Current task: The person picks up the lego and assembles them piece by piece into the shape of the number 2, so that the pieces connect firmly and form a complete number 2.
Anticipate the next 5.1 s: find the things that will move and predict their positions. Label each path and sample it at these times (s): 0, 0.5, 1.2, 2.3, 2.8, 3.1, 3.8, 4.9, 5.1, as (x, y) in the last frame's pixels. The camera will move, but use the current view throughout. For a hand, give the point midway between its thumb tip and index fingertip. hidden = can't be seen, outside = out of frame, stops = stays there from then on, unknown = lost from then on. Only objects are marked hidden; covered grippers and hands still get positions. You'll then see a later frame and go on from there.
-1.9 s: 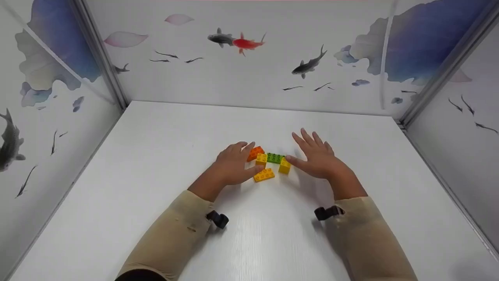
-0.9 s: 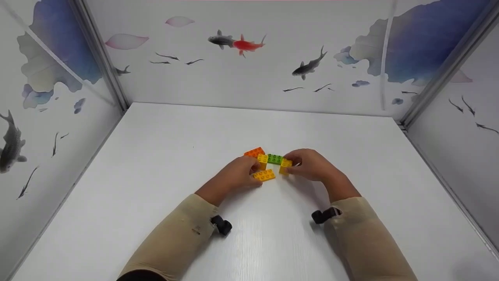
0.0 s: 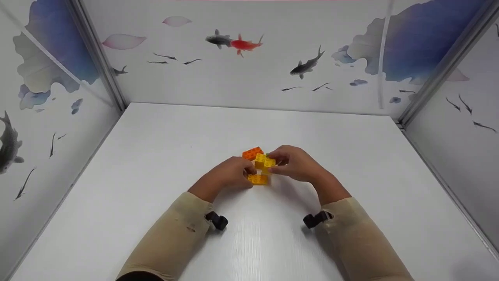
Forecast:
square yellow lego brick: (268, 165) (252, 170) stops
orange lego brick: (253, 153) (253, 153) (253, 153) (253, 153) (253, 153) (253, 153) (253, 153) (255, 146) (258, 144)
right hand: (271, 165) (255, 170) (253, 173) (253, 172) (254, 173) (254, 173) (266, 154) (264, 146) (268, 144)

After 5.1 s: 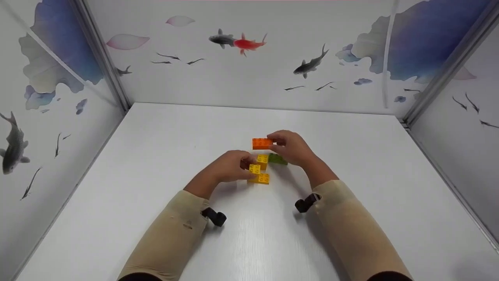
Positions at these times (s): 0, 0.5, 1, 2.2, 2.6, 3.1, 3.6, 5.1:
orange lego brick: (262, 144) (272, 148) (269, 153) (259, 163) stops
right hand: (271, 144) (281, 149) (278, 153) (269, 164) (268, 165) (268, 167) (267, 167) (273, 157)

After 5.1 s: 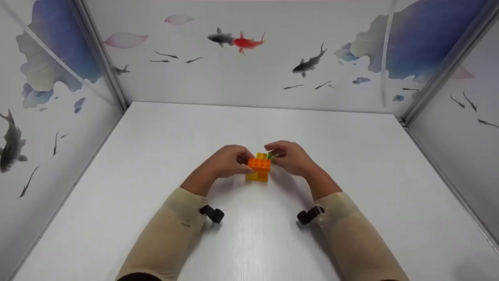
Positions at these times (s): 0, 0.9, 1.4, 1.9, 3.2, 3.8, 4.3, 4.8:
square yellow lego brick: (262, 156) (269, 151) (269, 148) (268, 154) (267, 157) stops
right hand: (271, 156) (274, 151) (275, 147) (272, 153) (271, 156) (271, 158) (271, 156) (284, 153)

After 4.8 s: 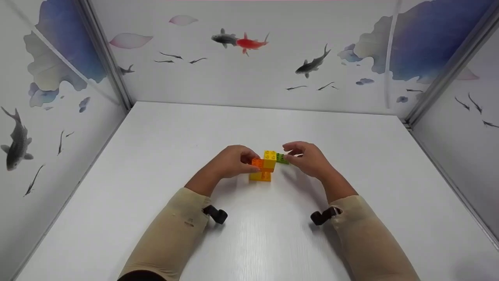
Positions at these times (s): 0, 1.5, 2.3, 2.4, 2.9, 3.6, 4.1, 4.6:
flat green lego brick: (281, 158) (282, 146) (274, 143) (273, 144) (265, 152) stops
right hand: (287, 154) (292, 149) (285, 147) (284, 148) (275, 154) (274, 155) (274, 155) (277, 151)

